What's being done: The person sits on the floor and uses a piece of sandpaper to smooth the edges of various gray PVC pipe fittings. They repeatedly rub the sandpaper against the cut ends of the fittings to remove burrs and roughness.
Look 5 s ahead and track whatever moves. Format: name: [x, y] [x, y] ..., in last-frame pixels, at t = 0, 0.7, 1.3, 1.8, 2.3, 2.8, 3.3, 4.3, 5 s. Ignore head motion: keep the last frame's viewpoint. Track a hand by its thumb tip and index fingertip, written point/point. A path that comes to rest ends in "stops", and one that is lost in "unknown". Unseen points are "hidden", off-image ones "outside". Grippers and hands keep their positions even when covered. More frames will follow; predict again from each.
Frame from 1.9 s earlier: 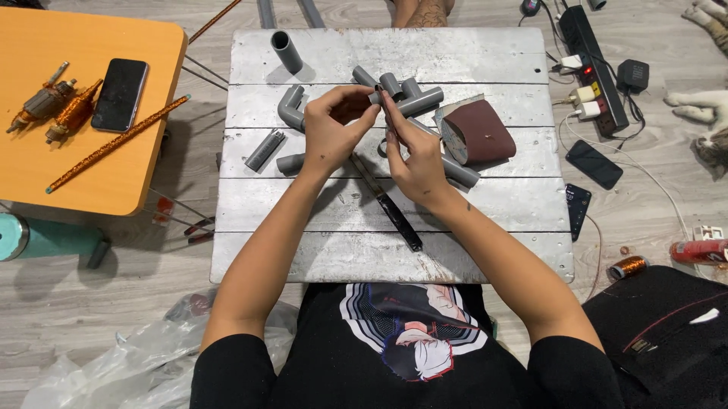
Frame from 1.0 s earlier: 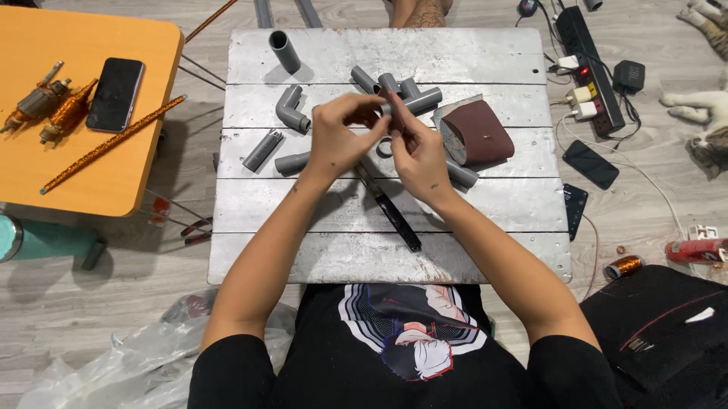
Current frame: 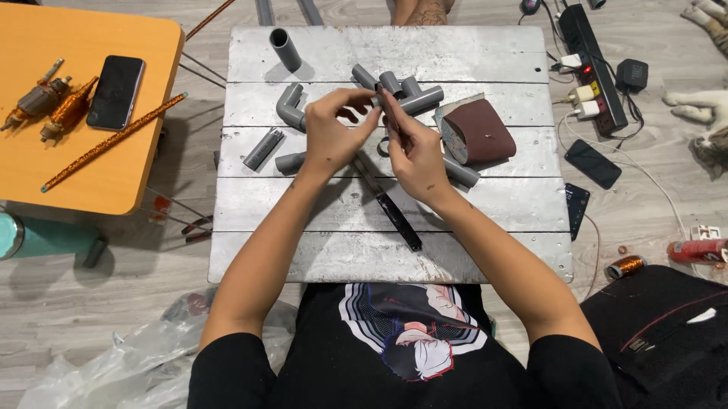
small gray PVC ring: [377, 101] [381, 107] [379, 105] [385, 106] [392, 116] [396, 120] [379, 100] stops
small folded maroon sandpaper piece: [384, 102] [387, 103] [387, 106] [392, 106] [390, 101] [388, 101] [414, 103] [421, 83] [385, 102]
left hand: [383, 112]/[380, 95] [386, 113]/[381, 96] [384, 110]/[379, 94] [388, 113]/[386, 97] [393, 118]/[390, 103] [398, 124]/[395, 107] [374, 108]/[378, 90] [378, 105]/[378, 87] [383, 110]/[378, 92]
right hand: [394, 135]/[386, 93] [397, 134]/[389, 94] [397, 135]/[389, 94] [401, 133]/[393, 92] [403, 132]/[392, 92] [401, 133]/[390, 93] [434, 104]/[417, 99] [433, 92]/[423, 73] [398, 129]/[387, 95]

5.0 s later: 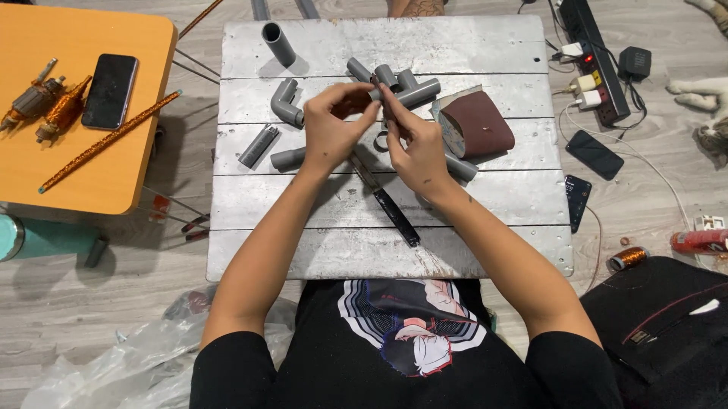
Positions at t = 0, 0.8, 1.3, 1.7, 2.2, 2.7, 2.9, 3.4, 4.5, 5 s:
small gray PVC ring: [375, 94] [384, 107] [382, 106] [380, 107] [376, 97] [373, 95] [383, 101] [368, 91] [387, 103] [377, 98]
right hand: [397, 124]/[385, 89] [389, 126]/[386, 82] [387, 128]/[382, 82] [383, 131]/[381, 83] [385, 130]/[381, 81] [383, 127]/[378, 86] [388, 122]/[382, 83] stops

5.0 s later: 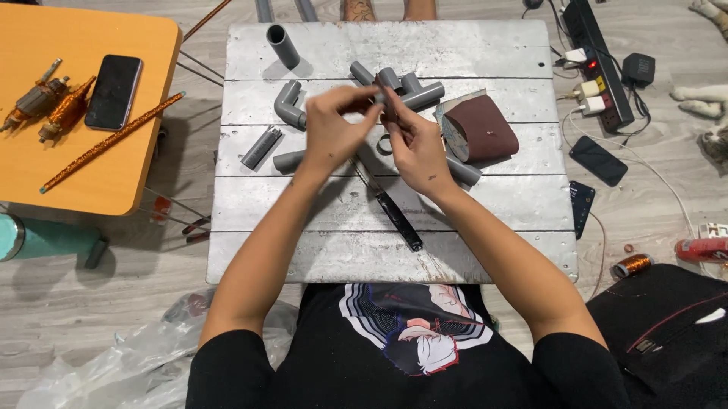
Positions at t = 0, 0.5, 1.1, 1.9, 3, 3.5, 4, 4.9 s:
small gray PVC ring: [378, 99] [366, 84] [382, 100] [378, 93] [372, 89] [372, 95] stops
small folded maroon sandpaper piece: [387, 98] [402, 92] [418, 101] [390, 93] [380, 93] [381, 95] [400, 85] [403, 90]
left hand: [382, 105]/[380, 86] [367, 93]/[368, 73] [382, 107]/[383, 84] [381, 101]/[374, 81] [377, 99]/[370, 80] [376, 100]/[371, 81] [370, 102]/[374, 84] [376, 105]/[378, 87]
right hand: [392, 125]/[385, 89] [415, 99]/[406, 82] [431, 110]/[424, 86] [397, 110]/[390, 86] [394, 123]/[383, 87] [394, 125]/[382, 87] [417, 113]/[415, 78] [413, 114]/[389, 93]

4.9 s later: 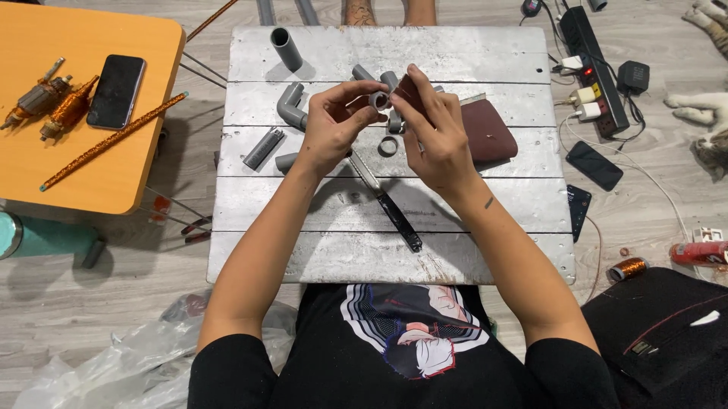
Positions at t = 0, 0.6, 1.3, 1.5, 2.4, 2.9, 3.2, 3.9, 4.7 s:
small gray PVC ring: [380, 100] [384, 106] [394, 120] [394, 119] [393, 118] [394, 118] [396, 120] [397, 122] [383, 117]
small folded maroon sandpaper piece: [407, 93] [413, 107] [423, 121] [427, 119] [419, 118] [421, 119] [426, 117] [426, 118] [436, 102]
left hand: [380, 107]/[383, 89] [385, 112]/[387, 90] [392, 124]/[399, 108] [392, 122]/[397, 106] [392, 119]/[399, 105] [394, 118]/[398, 105] [395, 121]/[403, 106] [398, 127]/[401, 112] [379, 124]/[384, 105]
right hand: [417, 117]/[394, 96] [408, 116]/[394, 111] [404, 130]/[395, 125] [402, 127]/[397, 132] [403, 121]/[398, 117] [402, 125]/[398, 124] [406, 120]/[401, 128] [401, 121]/[402, 134] [450, 99]/[439, 98]

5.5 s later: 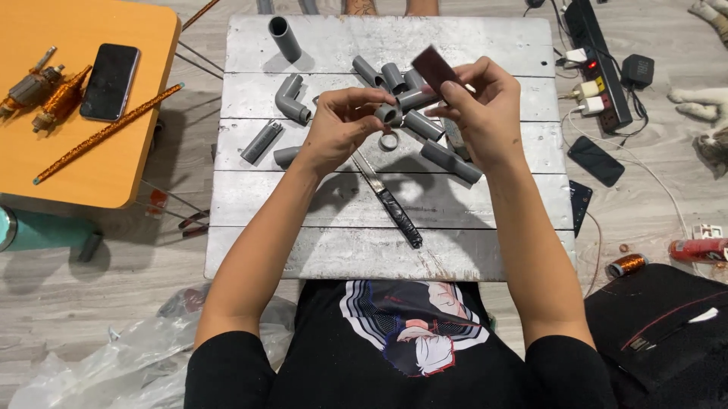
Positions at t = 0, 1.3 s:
small gray PVC ring: [388, 115] [391, 100]
small folded maroon sandpaper piece: [437, 72] [400, 105]
right hand: [440, 87]/[458, 86] [394, 130]/[395, 79]

